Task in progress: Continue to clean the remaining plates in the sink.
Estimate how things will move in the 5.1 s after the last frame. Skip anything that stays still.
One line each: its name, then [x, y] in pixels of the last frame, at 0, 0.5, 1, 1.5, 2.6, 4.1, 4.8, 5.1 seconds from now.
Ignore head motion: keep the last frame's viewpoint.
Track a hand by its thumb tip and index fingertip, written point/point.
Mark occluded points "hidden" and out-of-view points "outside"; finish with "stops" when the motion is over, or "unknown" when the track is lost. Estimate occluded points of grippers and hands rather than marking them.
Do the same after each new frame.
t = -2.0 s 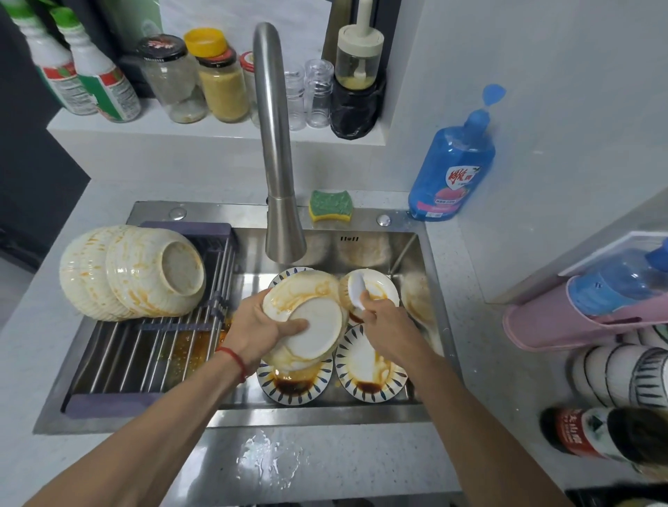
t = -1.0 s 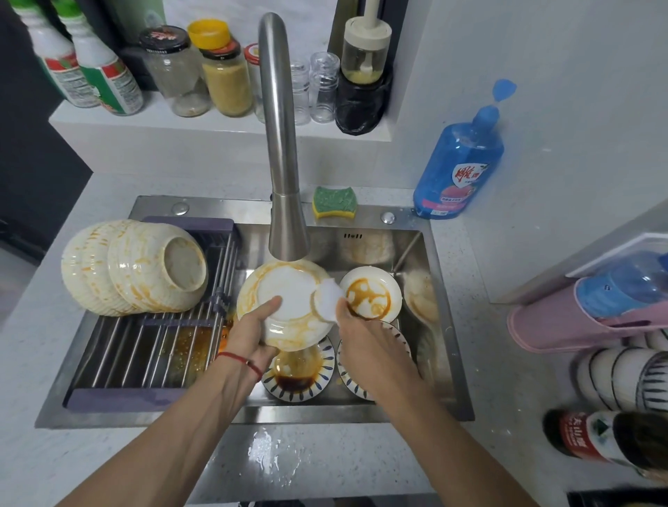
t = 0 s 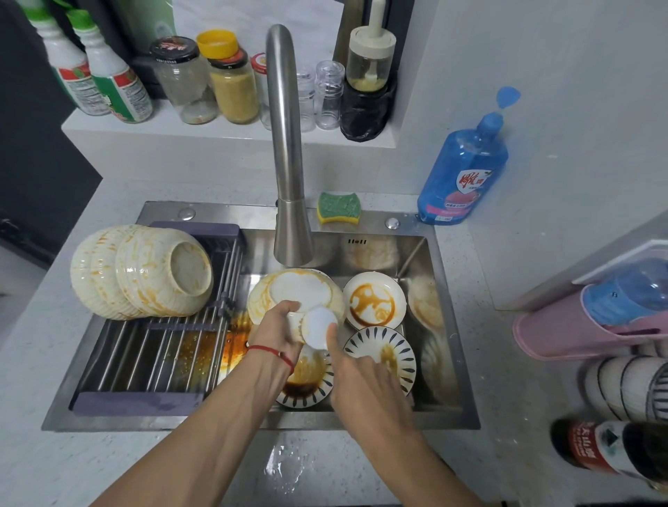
white dish brush: [320, 329] [326, 309] [326, 306] [341, 309] [387, 302] [265, 299] [269, 291] [319, 302]
blue-striped white plate: [295, 304] [308, 311] [315, 314] [313, 313] [333, 317] [259, 331] [224, 321] [185, 282]
left hand: [306, 310]/[305, 303] [317, 330]/[306, 293] [321, 333]/[314, 292] [314, 330]/[307, 293] [339, 339]/[325, 307] [255, 346]/[265, 311] [214, 341]/[220, 307] [180, 297]/[169, 257]
right hand: [344, 371]/[338, 313] [340, 339]/[336, 302] [346, 346]/[342, 296] [357, 347]/[356, 298] [375, 306]/[372, 300] [297, 340]/[281, 286] [284, 321]/[274, 289] [329, 322]/[322, 299]

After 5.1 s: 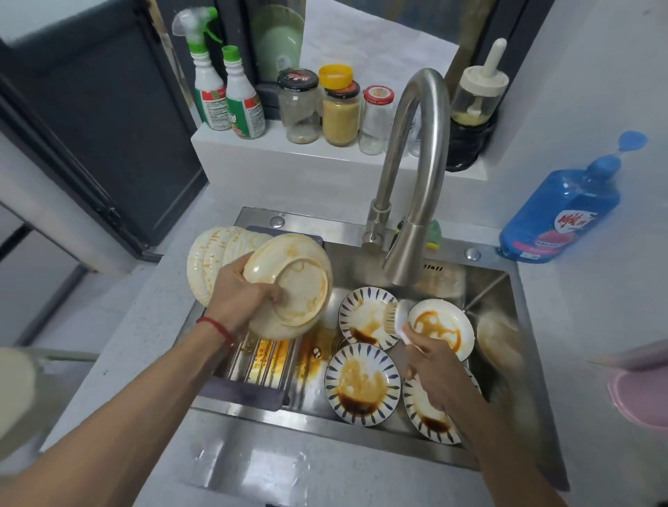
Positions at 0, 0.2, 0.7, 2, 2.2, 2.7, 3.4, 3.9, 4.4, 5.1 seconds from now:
white dish brush: [403, 323] [413, 334] [423, 353] [439, 361] [443, 353] [393, 337] [384, 311] [384, 375] [412, 320] [413, 336]
blue-striped white plate: [288, 285] [273, 268] [277, 272] stops
blue-striped white plate: [362, 384] [362, 384] [362, 384] [368, 374] [370, 355] [374, 335] [389, 342] [384, 340] [395, 347] [392, 339]
left hand: [284, 298]/[279, 261] [281, 260]/[259, 238] [291, 259]/[270, 240] [335, 375]/[342, 366] [337, 371]/[341, 352] [345, 337]/[346, 325] [373, 360]/[377, 336] [359, 345]/[367, 325] [367, 364]/[381, 319] [363, 362]/[374, 310]
right hand: [414, 344]/[405, 320] [418, 353]/[408, 332] [434, 379]/[421, 353] [448, 383]/[439, 362] [452, 379]/[447, 356] [402, 368]/[400, 337] [404, 341]/[391, 307] [419, 393]/[393, 372] [432, 362]/[418, 318] [427, 377]/[417, 330]

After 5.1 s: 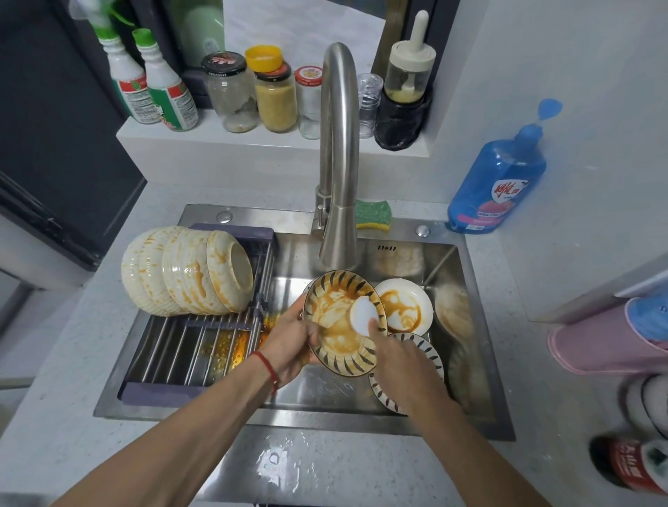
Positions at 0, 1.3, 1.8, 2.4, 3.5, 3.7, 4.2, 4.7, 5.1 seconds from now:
white dish brush: [364, 318] [335, 313] [361, 350] [367, 312] [337, 342] [339, 345] [334, 303] [375, 341] [358, 324]
left hand: [316, 350]/[326, 297] [327, 361]/[338, 306] [326, 336]/[341, 306] [326, 352]/[343, 298] [315, 352]/[334, 286] [315, 349]/[326, 282] [319, 361]/[346, 306] [318, 351]/[327, 293] [323, 354]/[338, 295]
right hand: [380, 356]/[368, 312] [368, 346]/[350, 302] [397, 380]/[370, 334] [385, 347]/[374, 301] [365, 384]/[352, 330] [366, 385]/[353, 333] [363, 341]/[344, 294] [402, 360]/[379, 330] [389, 357]/[371, 313]

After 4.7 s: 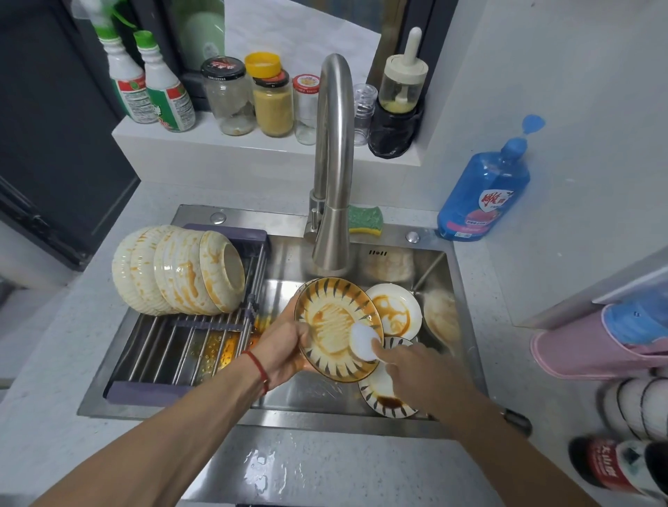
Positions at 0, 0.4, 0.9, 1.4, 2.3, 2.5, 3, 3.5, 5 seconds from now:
white dish brush: [364, 342] [349, 325] [354, 345] [399, 300] [355, 298] [361, 294] [364, 301] [358, 301] [369, 318]
blue-striped white plate: [338, 329] [340, 330] [333, 323] [344, 328] [335, 328] [334, 327] [318, 327] [319, 335] [311, 315]
left hand: [309, 351]/[319, 294] [313, 354]/[329, 297] [309, 337]/[322, 293] [309, 333]/[331, 325] [348, 320]/[340, 302] [340, 327]/[336, 310] [326, 337]/[315, 311] [330, 345]/[323, 319] [311, 309]/[300, 305]
right hand: [391, 361]/[369, 332] [378, 358]/[362, 315] [372, 367]/[360, 336] [363, 351]/[381, 321] [374, 345]/[371, 290] [376, 338]/[374, 285] [379, 324]/[371, 297] [380, 324]/[370, 295] [379, 358]/[380, 308]

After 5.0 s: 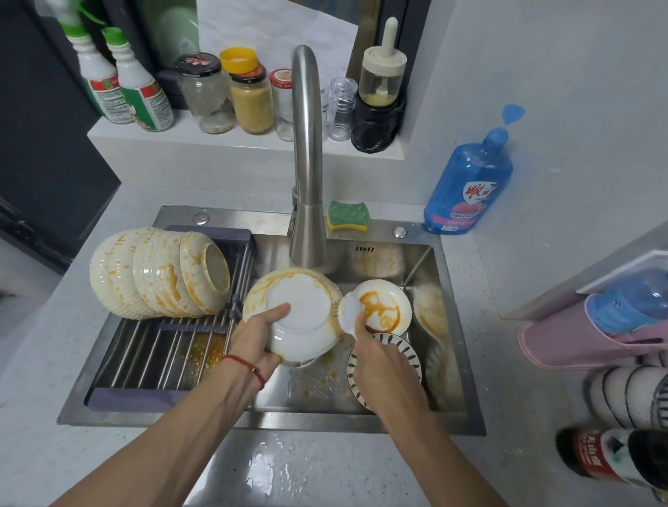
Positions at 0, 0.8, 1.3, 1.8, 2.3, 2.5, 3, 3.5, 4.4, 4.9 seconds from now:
white dish brush: [352, 315] [328, 323] [341, 317] [321, 308] [323, 314] [343, 316] [344, 312] [325, 325] [329, 333] [377, 301]
blue-striped white plate: [294, 314] [292, 304] [293, 304] [310, 319] [306, 320] [307, 318] [307, 320] [311, 320] [311, 330] [316, 333]
left hand: [294, 308]/[284, 304] [297, 313]/[305, 296] [298, 315]/[301, 296] [316, 340]/[308, 299] [308, 339]/[304, 294] [309, 335]/[304, 293] [305, 337]/[305, 296] [308, 334]/[307, 291] [307, 343]/[306, 299] [317, 338]/[322, 301]
right hand: [363, 355]/[363, 305] [345, 370]/[346, 312] [347, 361]/[354, 308] [344, 346]/[338, 297] [344, 357]/[340, 303] [360, 351]/[359, 302] [356, 349]/[358, 301] [343, 372]/[341, 313] [347, 370]/[343, 317] [358, 326]/[362, 313]

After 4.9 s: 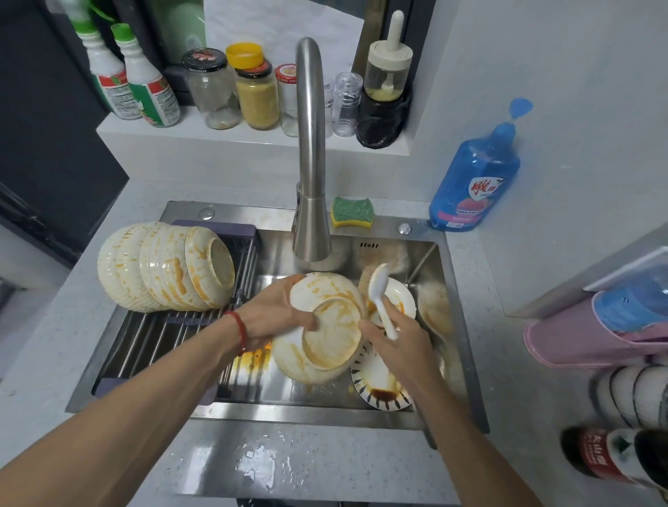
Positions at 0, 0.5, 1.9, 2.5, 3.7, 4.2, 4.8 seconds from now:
white dish brush: [380, 296] [379, 302] [286, 292] [228, 277] [338, 321] [388, 320] [418, 324]
blue-striped white plate: [318, 327] [317, 324] [238, 317] [194, 329] [211, 266] stops
blue-striped white plate: [382, 377] [382, 377] [382, 377] [382, 377] [382, 377] [382, 377] [388, 365]
left hand: [320, 332]/[325, 295] [319, 343]/[313, 308] [221, 341]/[234, 302] [170, 354]/[185, 315] [220, 251]/[192, 235] [300, 330]/[308, 324] [360, 355]/[359, 348]
right hand: [360, 320]/[365, 308] [379, 316]/[367, 302] [297, 316]/[290, 291] [240, 296]/[237, 265] [341, 341]/[341, 328] [393, 339]/[388, 323] [426, 341]/[419, 323]

